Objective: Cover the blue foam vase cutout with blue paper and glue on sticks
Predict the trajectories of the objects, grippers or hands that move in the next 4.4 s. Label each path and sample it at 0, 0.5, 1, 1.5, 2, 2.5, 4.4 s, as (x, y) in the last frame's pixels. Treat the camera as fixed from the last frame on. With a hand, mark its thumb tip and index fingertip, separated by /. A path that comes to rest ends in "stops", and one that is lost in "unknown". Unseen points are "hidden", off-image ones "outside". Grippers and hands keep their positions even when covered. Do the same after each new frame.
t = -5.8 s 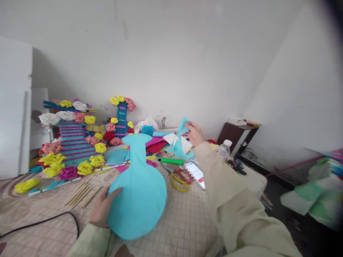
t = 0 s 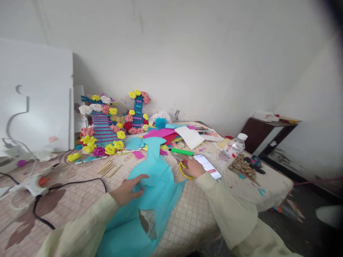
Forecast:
large blue paper sheet: (140, 213) (141, 213) (138, 220) (138, 225) (139, 226) (138, 223) (154, 200)
scissors with yellow and red handles: (184, 167) (182, 156) (177, 172) (169, 203) (167, 203) (167, 201) (170, 151)
left hand: (143, 192)/(148, 180) (142, 189)/(146, 179) (140, 188)/(146, 173) (144, 197)/(151, 179) (144, 202)/(152, 181) (144, 202)/(151, 179) (155, 163)/(151, 166)
right hand: (183, 168)/(185, 163) (181, 159)/(183, 155) unknown

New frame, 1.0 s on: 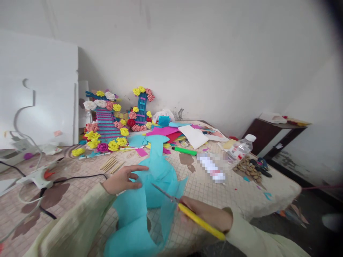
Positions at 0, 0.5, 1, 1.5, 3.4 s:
large blue paper sheet: (140, 218) (141, 223) (142, 224) (141, 222) (158, 198)
scissors with yellow and red handles: (181, 171) (172, 202) (171, 202) (171, 200) (175, 149)
left hand: (143, 186)/(149, 171) (148, 195)/(154, 177) (147, 200)/(155, 179) (147, 200)/(155, 177) (159, 161)/(154, 164)

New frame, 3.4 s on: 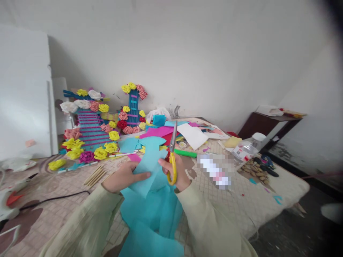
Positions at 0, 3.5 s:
small blue paper piece: (148, 171) (152, 156)
left hand: (153, 174)/(148, 177) (152, 152)/(158, 154)

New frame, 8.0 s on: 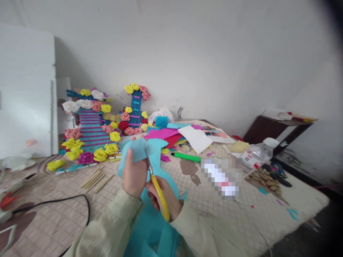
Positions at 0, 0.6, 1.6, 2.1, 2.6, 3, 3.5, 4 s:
left hand: (131, 147)/(137, 137) (130, 147)/(137, 137) (130, 146)/(139, 137) (134, 147)/(143, 140) (136, 148)/(147, 142) stops

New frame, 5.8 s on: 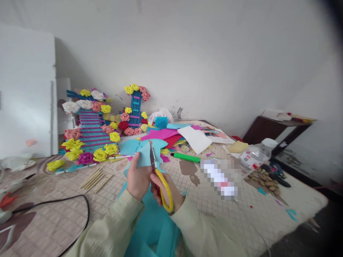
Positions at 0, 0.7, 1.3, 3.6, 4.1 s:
scissors with yellow and red handles: (158, 173) (157, 175) (168, 170) (181, 162) (178, 162)
small blue paper piece: hidden (138, 161) (142, 172) (163, 161) (155, 158)
right hand: (150, 173)/(153, 186) (151, 175)/(150, 188) (153, 173)/(159, 181) (168, 161)/(175, 165) (166, 162)/(169, 166)

